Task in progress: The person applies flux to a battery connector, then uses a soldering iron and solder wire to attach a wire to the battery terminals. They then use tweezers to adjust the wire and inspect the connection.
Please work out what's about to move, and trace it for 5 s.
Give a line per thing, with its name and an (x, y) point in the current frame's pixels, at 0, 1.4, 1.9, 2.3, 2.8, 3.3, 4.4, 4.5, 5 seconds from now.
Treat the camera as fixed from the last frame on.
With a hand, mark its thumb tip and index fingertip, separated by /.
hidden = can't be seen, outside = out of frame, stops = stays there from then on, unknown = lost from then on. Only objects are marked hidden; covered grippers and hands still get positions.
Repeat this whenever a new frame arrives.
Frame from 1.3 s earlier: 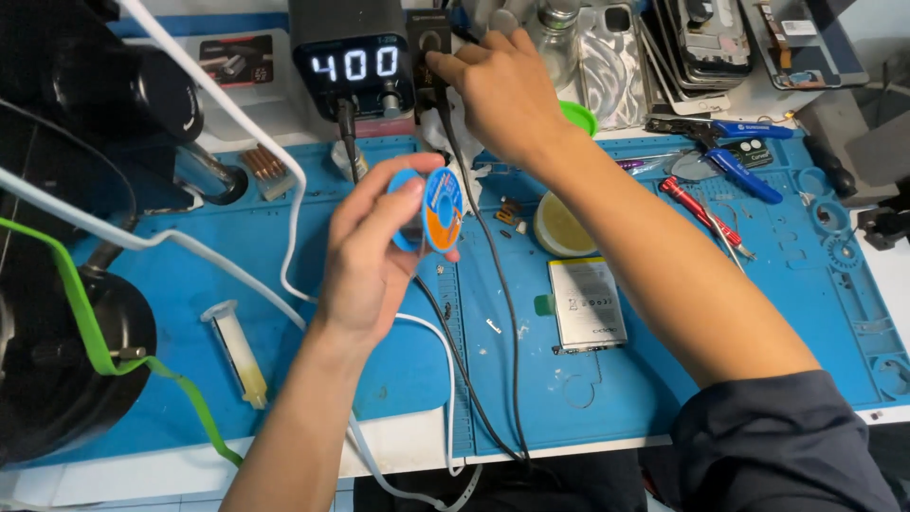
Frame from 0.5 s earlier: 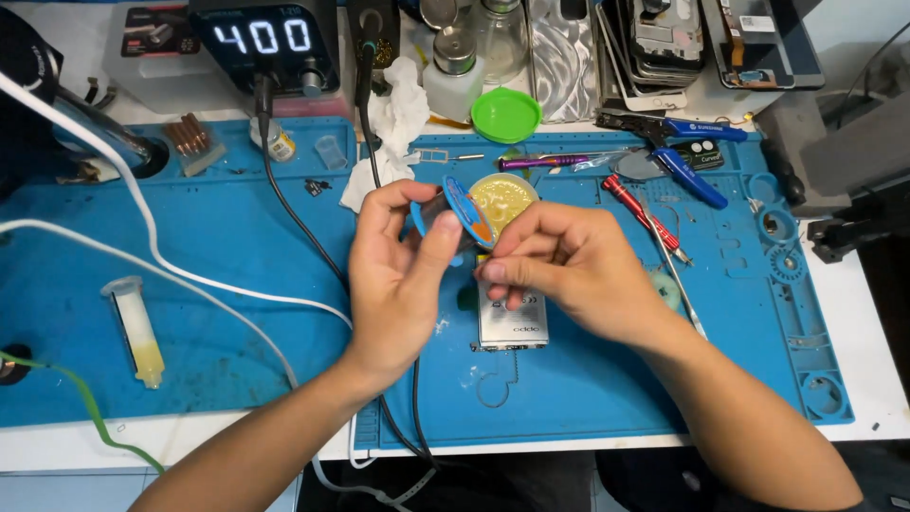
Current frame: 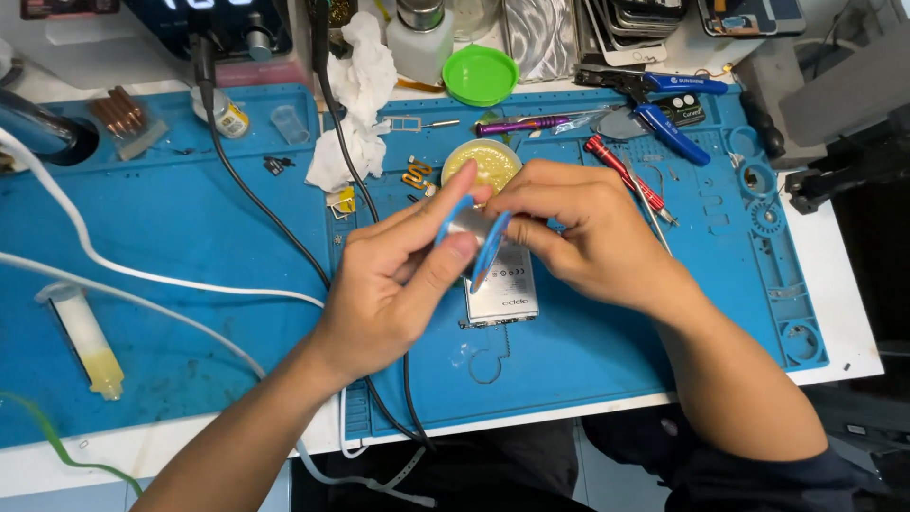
blue and orange solder wire spool: (473, 238) (405, 236) (393, 230) stops
white phone battery with yellow edge: (500, 282) (494, 274) (504, 269) (481, 260) (491, 304) (485, 271) (472, 289) (476, 306) (462, 301)
narrow black circuit board strip: hidden hidden hidden hidden (599, 262) (583, 216) (598, 155) (664, 136) (572, 153)
left hand: (470, 245)/(469, 169) (420, 268)/(424, 207) (462, 253)/(455, 186) (472, 261)/(485, 237) (489, 281)/(495, 297) (488, 294)/(490, 253) (486, 306)/(481, 239) (489, 319)/(478, 276) (480, 290)/(447, 274)
right hand: (497, 221)/(483, 215) (516, 295)/(500, 224) (520, 278)/(510, 257) (496, 253)/(495, 257) (591, 270)/(602, 255) (573, 221)/(566, 202) (597, 152)/(575, 152) (657, 115)/(636, 120) (665, 183)/(654, 200)

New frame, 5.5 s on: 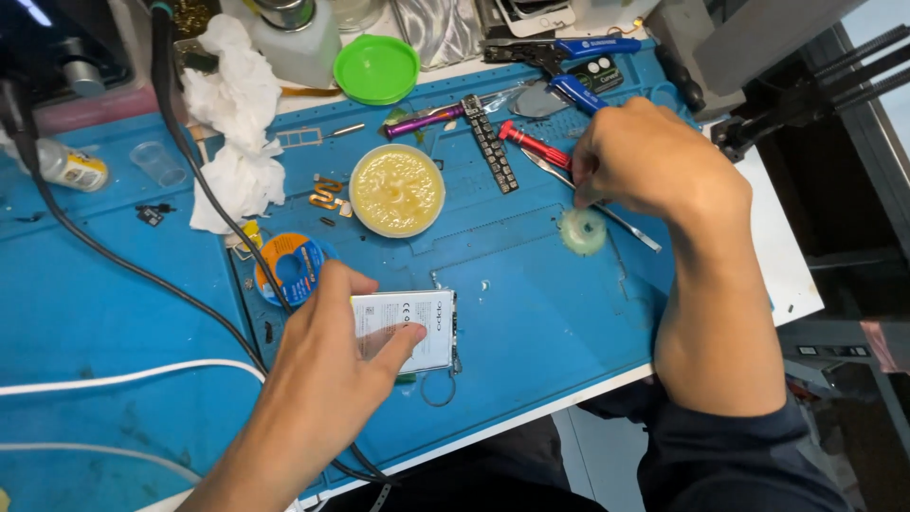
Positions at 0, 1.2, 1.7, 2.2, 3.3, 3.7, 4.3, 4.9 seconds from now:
white phone battery with yellow edge: (402, 331) (408, 333) (417, 336) (418, 337) (392, 335) (390, 339) (410, 339) (452, 328)
thin metal scalpel: (597, 203) (386, 328) (389, 320) (393, 321) (417, 385) (423, 398) (495, 326) (518, 335)
left hand: (416, 332)/(376, 298) (371, 341)/(396, 346) (395, 310)/(398, 322) (385, 312)/(390, 323) (405, 377)/(411, 378) (404, 390)/(416, 375) (411, 385)/(407, 308) (468, 382)/(455, 293)
right hand: (589, 204)/(591, 204) (470, 334)/(448, 317) (475, 308)/(442, 299) (464, 301)/(441, 292) (488, 363)/(450, 354) (492, 370)/(454, 361) (561, 315)/(543, 302) (572, 321)/(546, 309)

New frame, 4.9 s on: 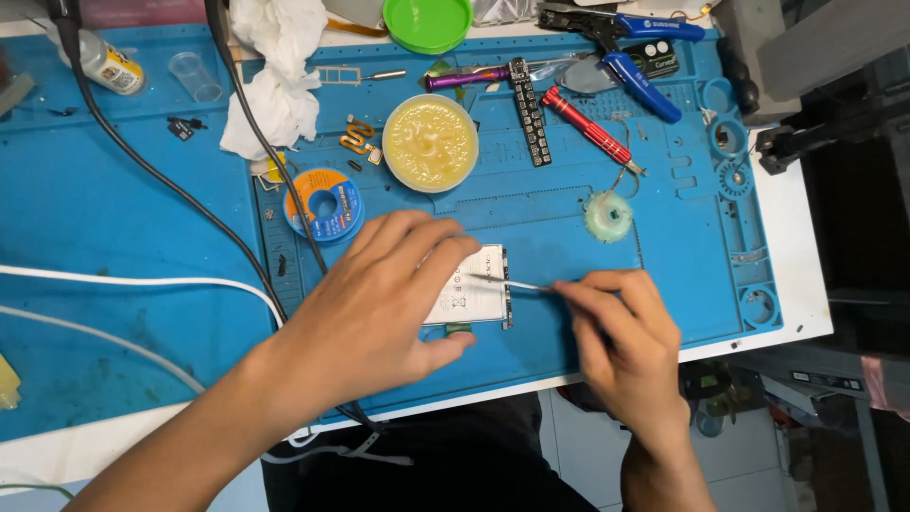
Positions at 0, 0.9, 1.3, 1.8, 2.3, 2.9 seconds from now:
white phone battery with yellow edge: (464, 286) (466, 284) (463, 283) (466, 290) (473, 280) (482, 257)
thin metal scalpel: (540, 289) (498, 257) (541, 248) (576, 289) (579, 293) (518, 253)
left hand: (471, 341)/(473, 251) (419, 286)/(435, 271) (461, 348)/(463, 260) (480, 359)/(459, 321) (471, 318)/(457, 312) (468, 264)/(461, 281)
right hand: (583, 299)/(559, 283) (525, 261)/(509, 253) (588, 267)/(564, 242) (592, 312)/(588, 293) (586, 309)/(588, 293) (539, 287)/(534, 274)

